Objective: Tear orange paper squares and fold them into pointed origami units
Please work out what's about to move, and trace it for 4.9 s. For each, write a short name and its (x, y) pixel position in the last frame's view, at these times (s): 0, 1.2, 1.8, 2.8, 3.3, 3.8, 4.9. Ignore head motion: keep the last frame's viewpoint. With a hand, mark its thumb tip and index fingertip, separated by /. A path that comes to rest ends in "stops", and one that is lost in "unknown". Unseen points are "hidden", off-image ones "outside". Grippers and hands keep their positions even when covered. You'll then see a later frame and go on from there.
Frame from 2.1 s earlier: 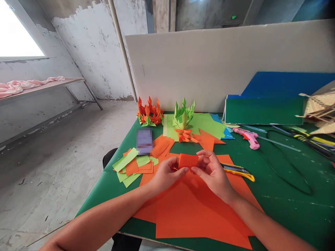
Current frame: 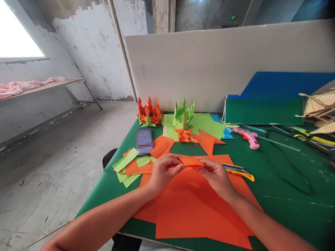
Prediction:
small orange paper square: (191, 162) (184, 161) (184, 161) (182, 162) (181, 161) (182, 162) (188, 164)
left hand: (185, 165)/(184, 168) (186, 162)/(182, 162) (187, 164)/(190, 161) (186, 165)/(188, 165) (186, 162)/(185, 162) (188, 164)/(187, 163) (192, 170)/(186, 162)
right hand: (195, 165)/(190, 164) (189, 166)/(194, 164) (190, 163)/(193, 172) (189, 166)/(193, 174) (190, 167)/(193, 171) (193, 167)/(197, 172) (190, 164)/(194, 170)

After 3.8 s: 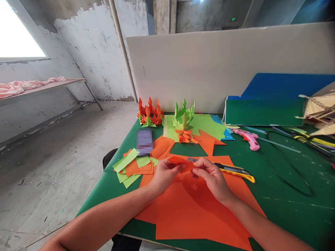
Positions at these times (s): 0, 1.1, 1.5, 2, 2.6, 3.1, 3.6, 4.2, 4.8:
small orange paper square: (182, 162) (188, 164) (191, 162) (190, 164) (190, 163) (191, 166) (188, 164) (187, 168) (186, 169)
left hand: (188, 165)/(188, 163) (193, 171)/(186, 163) (190, 168)/(184, 159) (189, 167)/(184, 165) (188, 165)/(181, 166) (188, 164)/(180, 168) (188, 163)/(181, 165) (182, 163)/(183, 165) (187, 167)/(182, 163)
right hand: (194, 167)/(197, 173) (191, 164)/(194, 171) (192, 162)/(198, 170) (192, 165)/(190, 164) (191, 166)/(187, 169) (191, 167)/(196, 175) (192, 166)/(191, 171) (196, 166)/(189, 166) (189, 167)/(190, 169)

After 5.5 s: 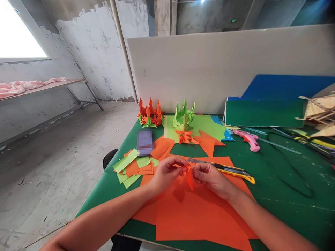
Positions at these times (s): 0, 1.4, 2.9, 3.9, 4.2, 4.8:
small orange paper square: (189, 175) (187, 171) (188, 171) (187, 169) (186, 169) (188, 162)
left hand: (189, 168)/(187, 166) (190, 170)/(188, 168) (191, 172)/(183, 167) (188, 166)/(184, 169) (184, 163)/(178, 169) (187, 163)/(179, 158)
right hand: (194, 170)/(197, 176) (191, 173)/(191, 172) (190, 168)/(192, 173) (190, 168)/(197, 178) (189, 169)/(193, 175) (195, 164)/(194, 156)

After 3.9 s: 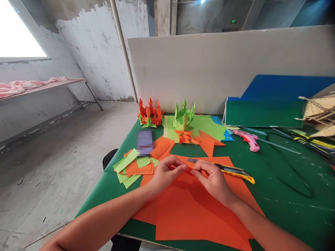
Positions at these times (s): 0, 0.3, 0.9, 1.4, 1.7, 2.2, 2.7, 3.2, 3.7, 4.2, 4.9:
small orange paper square: (187, 169) (186, 169) (188, 162) (190, 166) (191, 166) (188, 165) (189, 168) (188, 170) (188, 170) (188, 171) (189, 174)
left hand: (188, 166)/(184, 169) (184, 163)/(178, 169) (187, 163)/(179, 158) (186, 166)/(186, 163) (184, 166)/(185, 166) (177, 167)/(179, 161) (188, 166)/(181, 159) (186, 168)/(181, 161) (185, 168)/(182, 163) (187, 170)/(184, 163) (185, 171)/(182, 164)
right hand: (190, 169)/(197, 178) (189, 169)/(192, 175) (195, 164)/(194, 156) (196, 163)/(192, 157) (198, 163)/(193, 152) (197, 166)/(189, 157) (197, 170)/(189, 165) (196, 172)/(189, 170) (193, 170)/(189, 168) stops

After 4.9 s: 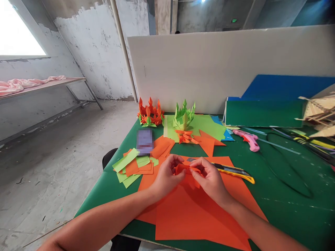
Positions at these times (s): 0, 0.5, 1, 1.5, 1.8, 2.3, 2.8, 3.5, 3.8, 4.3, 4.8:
small orange paper square: (188, 174) (188, 172) (187, 173) (188, 173) (188, 174) (188, 174) (188, 175) (188, 173) (184, 167) (182, 164) (181, 163)
left hand: (185, 171)/(182, 164) (184, 166)/(180, 160) (185, 169)/(182, 162) (187, 170)/(183, 163) (185, 172)/(183, 164) (184, 172)/(183, 165) (184, 173)/(183, 166) (185, 173)/(183, 166) (182, 163)/(179, 159) (182, 159)/(178, 158) (183, 158)/(177, 159)
right hand: (192, 169)/(192, 169) (192, 171)/(190, 169) (190, 168)/(191, 169) (191, 167)/(193, 169) (190, 168)/(189, 167) (189, 168)/(189, 171) (189, 171)/(188, 172) (194, 172)/(190, 171) (189, 172)/(191, 160) (190, 167)/(191, 161) (194, 166)/(190, 166)

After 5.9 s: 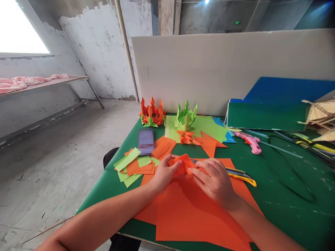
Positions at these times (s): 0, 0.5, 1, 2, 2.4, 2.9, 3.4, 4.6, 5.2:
left hand: (185, 159)/(179, 160) (187, 161)/(180, 160) (188, 162)/(180, 160) (189, 165)/(182, 161) stops

